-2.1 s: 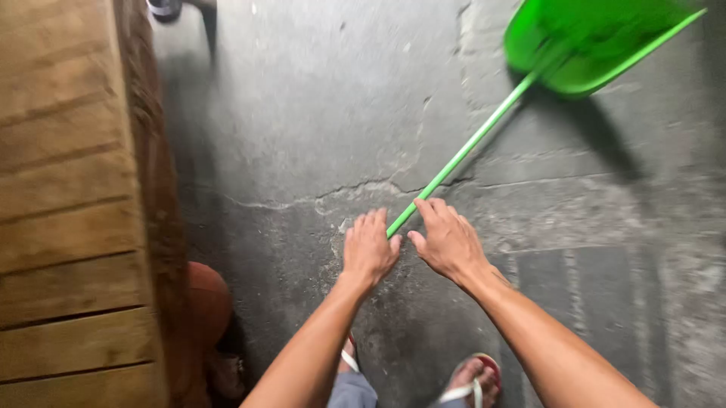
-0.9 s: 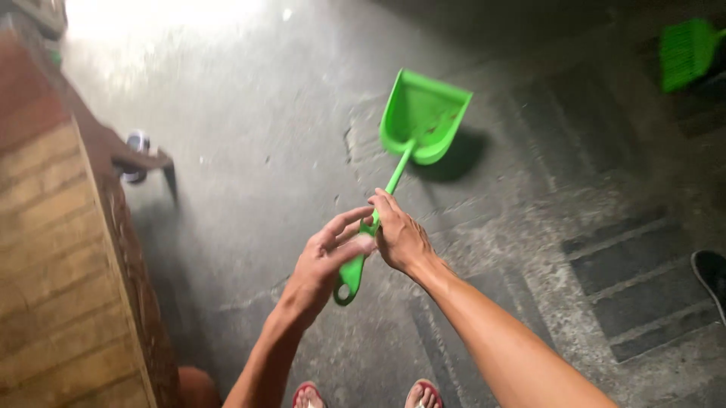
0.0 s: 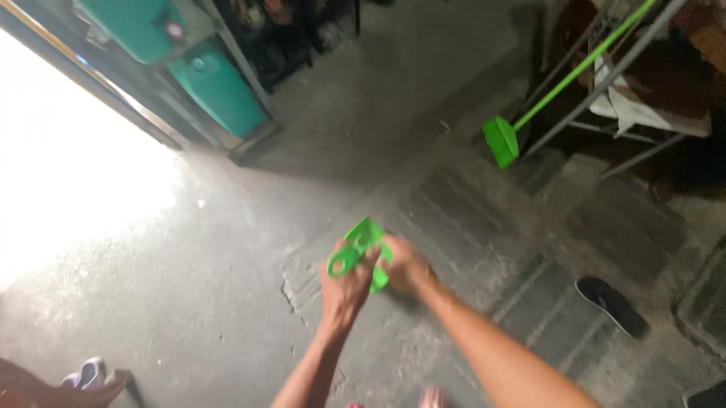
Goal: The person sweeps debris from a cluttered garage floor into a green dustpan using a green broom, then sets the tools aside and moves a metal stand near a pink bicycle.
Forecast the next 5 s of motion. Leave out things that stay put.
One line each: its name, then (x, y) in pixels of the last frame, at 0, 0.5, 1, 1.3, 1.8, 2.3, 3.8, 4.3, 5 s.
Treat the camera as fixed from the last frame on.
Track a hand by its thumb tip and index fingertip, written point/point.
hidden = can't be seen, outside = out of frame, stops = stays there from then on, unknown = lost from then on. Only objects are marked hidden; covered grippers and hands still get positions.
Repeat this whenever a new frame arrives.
green long-handled dustpan: (365, 238) (463, 135) (466, 23) outside outside outside outside outside outside
green broom: (558, 88) (558, 88) (558, 88) (558, 88) (571, 83) (570, 86) (500, 44) outside outside
left hand: (379, 252)/(364, 253) (453, 139)/(441, 138) (472, 35)/(461, 41) (477, 8)/(471, 9) outside (520, 8)/(513, 8) outside outside outside
right hand: (376, 259)/(375, 244) (469, 149)/(471, 139) (502, 64)/(511, 60) (534, 65)/(541, 56) (589, 74)/(591, 77) (589, 83)/(602, 69) (510, 73)/(513, 80) outside outside

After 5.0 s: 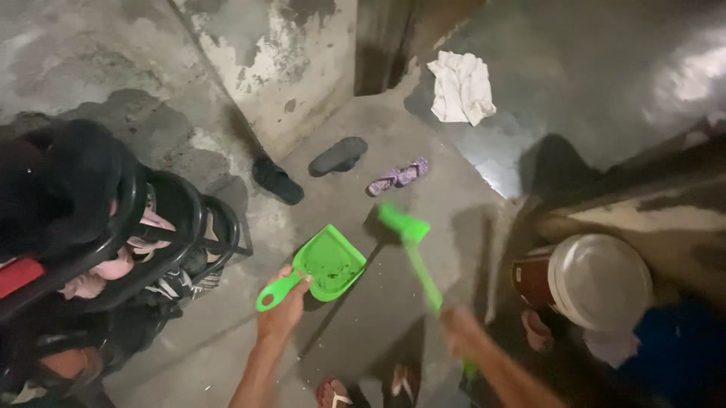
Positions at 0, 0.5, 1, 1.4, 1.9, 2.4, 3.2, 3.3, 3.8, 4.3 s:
green long-handled dustpan: (326, 265) (319, 248) (315, 234) (311, 237) (304, 254) (296, 287) (307, 366) (312, 360) (302, 375) (262, 384)
green broom: (423, 275) (414, 218) (416, 206) (391, 243) (395, 251) (398, 274) (461, 322) (415, 366) (413, 350) (407, 308)
left hand: (307, 279)/(298, 272) (285, 276)/(269, 271) (292, 253)/(278, 251) (281, 267)/(270, 264) (270, 294)/(269, 288) (265, 331)/(261, 329) (271, 384)/(271, 382) (281, 380)/(282, 375) (261, 407)/(256, 396) outside
right hand: (447, 321)/(443, 333) (455, 258)/(447, 256) (442, 248)/(441, 250) (446, 292)/(440, 294) (457, 288)/(453, 301) (465, 318)/(460, 323) (475, 369)/(470, 379) (447, 406)/outside (437, 392)/outside (442, 362)/(435, 355)

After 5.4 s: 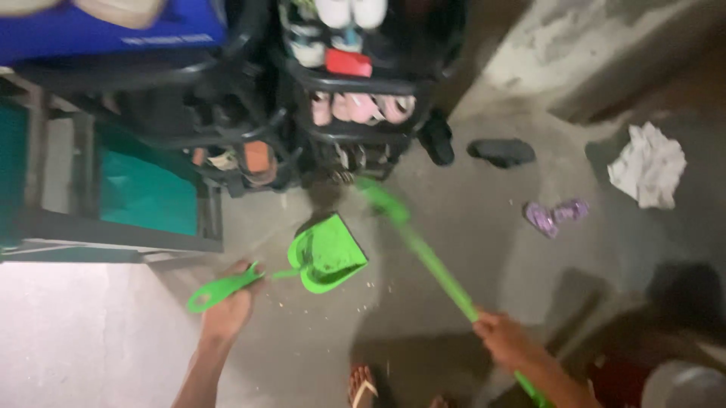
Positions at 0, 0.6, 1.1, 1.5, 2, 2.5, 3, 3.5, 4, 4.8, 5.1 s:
green long-handled dustpan: (324, 256) (267, 277) (230, 320) (225, 328) (211, 357) (250, 364) (284, 361) (277, 376) (240, 391) outside outside
green broom: (437, 270) (382, 283) (324, 331) (325, 309) (426, 290) (430, 357) (403, 377) (351, 401) (350, 390) outside (324, 337)
left hand: (266, 277)/(262, 278) (201, 321)/(200, 317) (154, 371)/(157, 359) (168, 371)/(169, 374) (156, 399)/(150, 402) (197, 393)/(186, 388) (228, 386)/(228, 376) (223, 395)/(216, 394) outside outside outside
right hand: (478, 325)/(475, 330) (424, 327)/(420, 319) (367, 367)/(367, 365) (350, 345)/(355, 341) (434, 334)/(434, 338) outside/(452, 403) outside outside outside outside outside/(342, 401)

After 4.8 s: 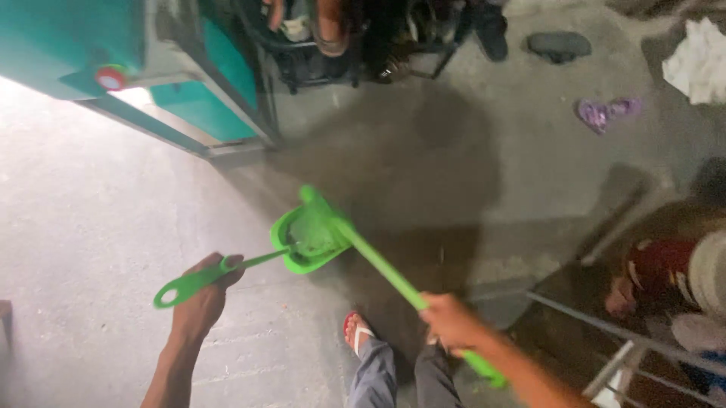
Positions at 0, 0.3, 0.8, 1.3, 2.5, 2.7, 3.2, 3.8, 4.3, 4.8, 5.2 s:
green long-handled dustpan: (305, 240) (276, 246) (281, 249) (311, 254) (365, 287) (381, 267) (420, 235) (403, 226) (371, 229) (328, 247) (292, 275)
green broom: (387, 272) (398, 207) (452, 224) (419, 297) (427, 334) (521, 306) (461, 307) (468, 278) (456, 239) (453, 177) (401, 241)
left hand: (241, 267)/(244, 265) (207, 278)/(197, 270) (213, 286)/(214, 290) (246, 286)/(251, 287) (322, 308)/(312, 314) (331, 289)/(326, 293) (377, 256)/(365, 258) (337, 257)/(341, 254) (319, 261)/(317, 250) (281, 295)/(278, 294) (256, 330)/(254, 333)
right hand: (422, 308)/(415, 302) (424, 265)/(419, 260) (472, 263)/(472, 251) (465, 353)/(459, 334) (459, 397)/(447, 383) (535, 368)/(525, 357) (501, 370)/(490, 359) (502, 320)/(495, 300) (471, 277)/(467, 270) (470, 216)/(469, 207) (455, 274)/(445, 250)

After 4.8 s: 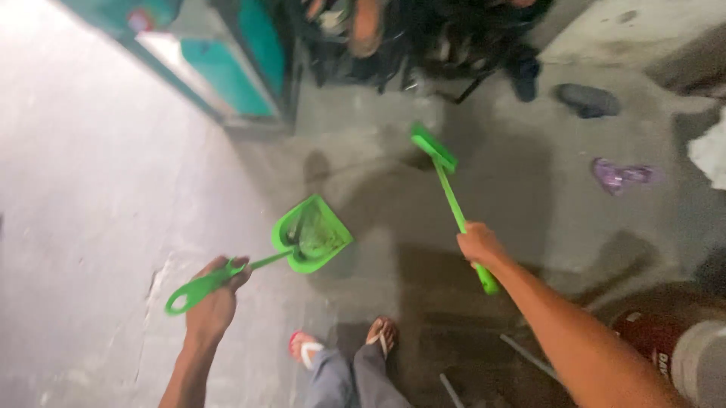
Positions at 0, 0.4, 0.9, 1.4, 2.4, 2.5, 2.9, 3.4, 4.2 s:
green long-handled dustpan: (309, 236) (265, 253) (221, 281) (194, 289) (165, 377) (173, 382) outside outside outside
green broom: (451, 202) (386, 252) (340, 286) (312, 296) (257, 210) (246, 222) (244, 292) (271, 345) (296, 298)
left hand: (249, 270)/(247, 268) (215, 298)/(212, 300) (183, 316)/(175, 305) (151, 346)/(153, 342) outside outside outside outside outside
right hand: (460, 244)/(462, 235) (431, 297)/(427, 272) (385, 317)/(377, 289) (337, 336)/(336, 312) (289, 237)/(292, 219) (280, 246)/(285, 243) (288, 287)/(276, 276) (308, 330)/(298, 327) (347, 291)/(331, 284)

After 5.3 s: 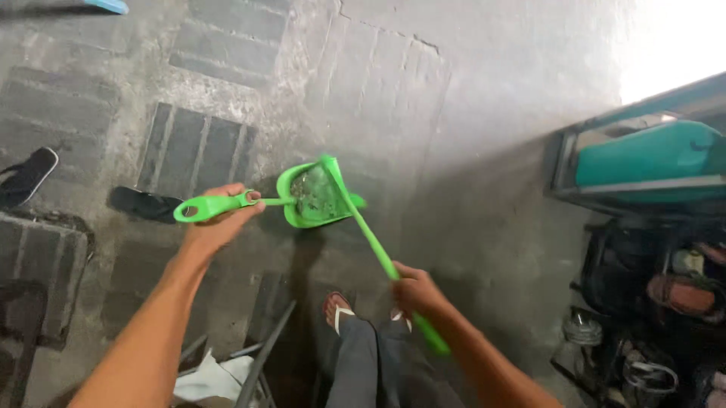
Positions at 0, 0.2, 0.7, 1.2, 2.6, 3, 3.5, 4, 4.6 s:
green long-handled dustpan: (311, 195) (306, 196) (295, 213) (302, 232) (217, 196) (218, 195) (201, 237) (210, 297) (238, 309)
green broom: (377, 247) (436, 229) (439, 253) (372, 291) (341, 67) (292, 160) (301, 191) (176, 242) (174, 257)
left hand: (261, 207)/(253, 210) (257, 209)/(251, 210) (237, 232)/(234, 236) (243, 257)/(245, 242) (191, 264)/(189, 257) (206, 256)/(203, 256) (210, 296)/(205, 300) (272, 355)/(271, 356) (307, 322)/(316, 314)
right hand: (392, 293)/(392, 272) (441, 278)/(442, 260) (452, 305)/(453, 280) (390, 336)/(386, 313) (370, 94)/(363, 80) (337, 154)/(322, 145) (334, 188)/(327, 186) (240, 205)/(214, 213) (202, 213)/(190, 226)

